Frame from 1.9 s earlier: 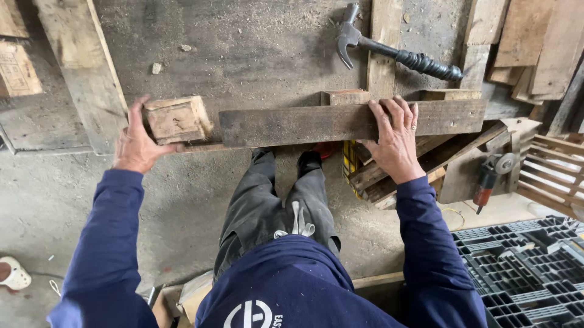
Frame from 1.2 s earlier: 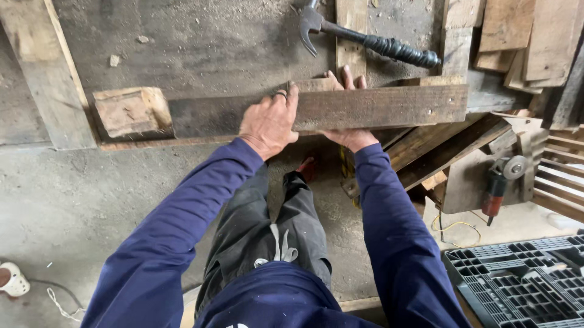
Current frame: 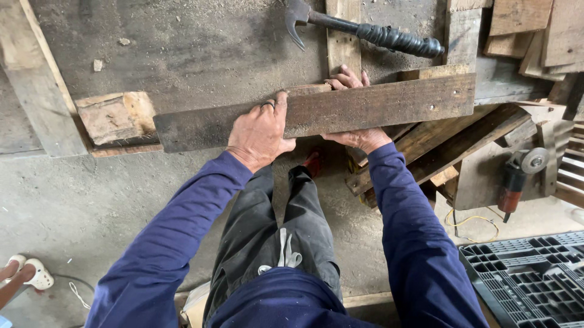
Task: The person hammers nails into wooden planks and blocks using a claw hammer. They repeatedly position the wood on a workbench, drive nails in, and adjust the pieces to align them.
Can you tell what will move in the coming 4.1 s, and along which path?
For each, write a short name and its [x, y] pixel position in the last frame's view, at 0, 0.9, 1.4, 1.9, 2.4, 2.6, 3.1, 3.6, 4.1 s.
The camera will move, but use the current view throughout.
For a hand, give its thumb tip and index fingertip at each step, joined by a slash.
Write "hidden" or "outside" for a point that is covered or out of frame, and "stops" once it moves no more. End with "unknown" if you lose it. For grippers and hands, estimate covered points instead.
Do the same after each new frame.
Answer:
claw hammer: [349, 28] [349, 28] [349, 28] [342, 26] [366, 18] [372, 66] [363, 177] [341, 164] [268, 179]
long dark wooden plank: [316, 113] [313, 113] [313, 113] [313, 113] [313, 113] [313, 113] [321, 128] [316, 118] [319, 103]
handful of nails: hidden [232, 117] [279, 106] [272, 133] [288, 124] [307, 130] [331, 108] [312, 87] [324, 66]
left hand: [295, 145]/[280, 91] [231, 83]/[245, 89] [285, 110]/[295, 104] [271, 135]/[284, 128] [302, 128]/[299, 127] [302, 117]/[301, 116] [335, 114]/[335, 107] [311, 93]/[309, 97] [326, 71]/[321, 77]
right hand: [316, 133]/[328, 84] [327, 158]/[340, 129] [358, 138]/[356, 122] [400, 40]/[402, 17] [419, 37]/[428, 26] [406, 126]/[410, 108] [337, 218]/[336, 214] [325, 210]/[324, 211] [289, 221]/[301, 201]

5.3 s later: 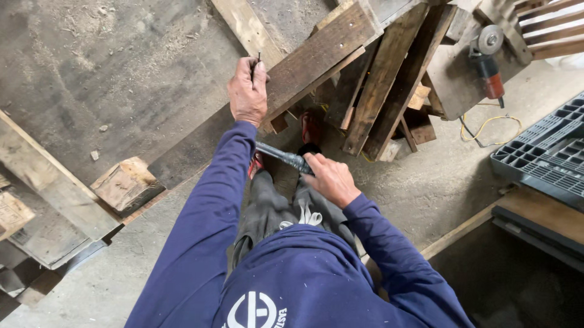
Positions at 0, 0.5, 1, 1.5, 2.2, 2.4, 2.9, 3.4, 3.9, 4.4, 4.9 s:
claw hammer: [278, 155] [350, 111] [344, 122] [316, 125] [314, 122] [316, 122] [381, 110] [317, 114] [307, 115] [311, 116] [305, 118]
long dark wooden plank: [272, 93] [273, 90] [275, 86] [273, 95] [268, 94] [270, 101] [264, 101] [265, 101] [261, 99] [261, 95] [261, 95]
handful of nails: [257, 59] [258, 58] [265, 53] [265, 79] [277, 77] [254, 76] [247, 70] [247, 77] [247, 84] [247, 90] [238, 94]
left hand: [262, 63]/[261, 68] [263, 61]/[262, 67] [269, 55]/[268, 57] [274, 80]/[273, 76] [277, 81]/[278, 76] [260, 71]/[261, 63] [247, 72]/[248, 66] [243, 70]/[248, 70] [241, 71]/[242, 61] [243, 88]/[249, 87] [253, 91]/[246, 82]
right hand: [305, 176]/[307, 157] [370, 133]/[377, 116] [360, 152]/[365, 143] [321, 161]/[324, 163] [316, 158]/[318, 161] [323, 154]/[321, 154] [366, 184]/[346, 157] [331, 153]/[328, 154] [321, 149]/[322, 153] [317, 147]/[317, 149] [312, 147]/[315, 152]

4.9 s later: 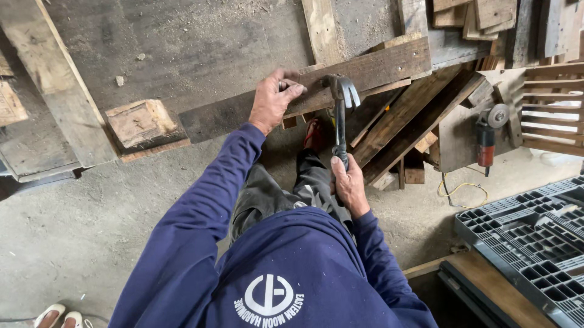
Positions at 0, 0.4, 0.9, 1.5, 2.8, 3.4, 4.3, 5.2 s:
claw hammer: [340, 129] [338, 139] [338, 145] [353, 126] [446, 182] [346, 147] [338, 132] [256, 44]
long dark wooden plank: [308, 91] [308, 91] [308, 91] [303, 93] [299, 99] [299, 97] [297, 92] [273, 111]
pale chipped wooden block: [141, 123] [141, 123] [141, 123] [141, 123] [141, 123] [141, 123] [141, 123] [138, 144]
handful of nails: [287, 85] [306, 93] [303, 96] hidden hidden hidden hidden hidden
left hand: [302, 87]/[298, 76] [309, 98]/[308, 90] [308, 98]/[310, 90] [301, 121]/[274, 84] [273, 75]/[259, 98] [271, 76]/[263, 100] [270, 72]/[264, 93] [153, 167]/[104, 128]
right hand: [335, 158]/[334, 163] [333, 169]/[332, 175] [334, 178]/[334, 181] [347, 165]/[349, 163] [362, 191]/[363, 173] [351, 170]/[351, 164] [334, 158]/[338, 157] [236, 153]/[236, 156]

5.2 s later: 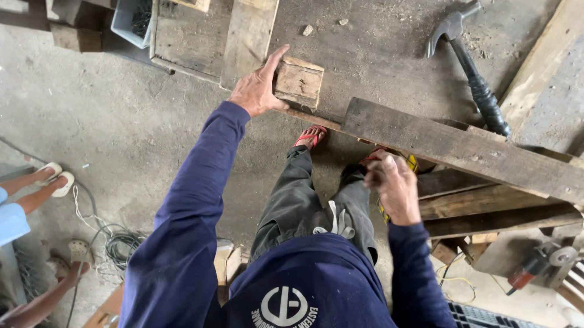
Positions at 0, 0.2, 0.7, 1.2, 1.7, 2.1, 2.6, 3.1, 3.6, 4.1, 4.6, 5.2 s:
long dark wooden plank: [470, 151] [470, 154] [481, 154] [470, 151] [468, 149] [474, 152] [478, 149] [475, 149] [470, 148] [473, 151] [473, 149] [511, 129]
pale chipped wooden block: [298, 82] [304, 90] [369, 102] [370, 100] [369, 100] [370, 102] [370, 100] [370, 103] [366, 104] [373, 107] [372, 105] [381, 87]
left hand: [284, 108]/[280, 45] [293, 118]/[293, 64] [339, 133]/[344, 83] [359, 117]/[354, 111] [359, 118]/[355, 109] [359, 131]/[354, 106] [359, 132]/[359, 110] [353, 137]/[366, 122] [354, 137]/[366, 118] [352, 139]/[370, 125] [354, 141]/[366, 122] [313, 136]/[319, 129]
right hand: [391, 157]/[382, 158] [402, 145]/[389, 147] [384, 149]/[391, 159] [367, 125]/[370, 114] [372, 132]/[367, 123] [367, 138]/[375, 119] [365, 134]/[375, 113] [365, 139]/[376, 118] [364, 141]/[373, 122] [368, 146]/[396, 109] [396, 129]/[391, 104] [327, 162]/[326, 142]

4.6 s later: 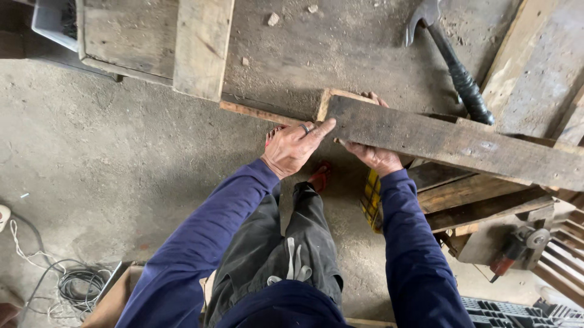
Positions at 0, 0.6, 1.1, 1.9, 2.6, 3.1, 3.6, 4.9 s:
claw hammer: [449, 58] [449, 58] [449, 58] [449, 58] [449, 58] [466, 39] [511, 21] [395, 202]
long dark wooden plank: [452, 144] [493, 140] stops
pale chipped wooden block: [338, 97] [352, 84] stops
few dark nails: hidden hidden hidden outside [255, 6] [407, 83] [395, 70] [387, 122]
left hand: [320, 140]/[332, 117] [274, 136]/[281, 127] [62, 8]/[63, 6] outside [242, 11]/outside [409, 84]/[411, 78] [406, 70]/[402, 70] [392, 128]/[390, 123]
right hand: [366, 124]/[359, 96] [291, 165]/[289, 142] [68, 52]/[65, 46] outside [271, 14]/[276, 4] [458, 58]/[490, 34] [513, 73]/[518, 75] [371, 236]/[367, 230]

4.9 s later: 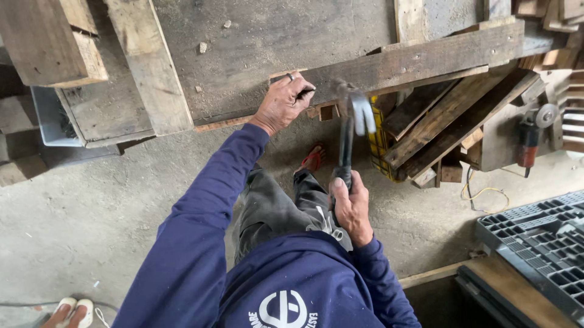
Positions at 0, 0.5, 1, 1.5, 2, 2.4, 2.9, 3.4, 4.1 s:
claw hammer: [347, 146] [350, 149] [348, 147] [338, 149] [342, 149] [446, 167] [342, 150] [343, 141] [261, 154]
long dark wooden plank: [401, 67] [401, 67] [401, 67] [401, 70] [388, 79] [381, 75] [395, 78] [400, 72] [400, 57]
left hand: [313, 93]/[310, 90] [314, 95]/[310, 92] [296, 78]/[305, 77] [274, 51]/[276, 49] [279, 56]/[281, 57] [247, 80]/[257, 90] [288, 106]/[283, 108] [280, 117]/[284, 114] [346, 78]/[324, 51]
right hand: [337, 178]/[335, 176] [340, 183]/[340, 181] [341, 179]/[337, 177] [333, 175]/[331, 177] [355, 170]/[352, 169] [406, 199]/[395, 177] [339, 176]/[338, 181] [344, 164]/[341, 172] [287, 182]/[300, 164]

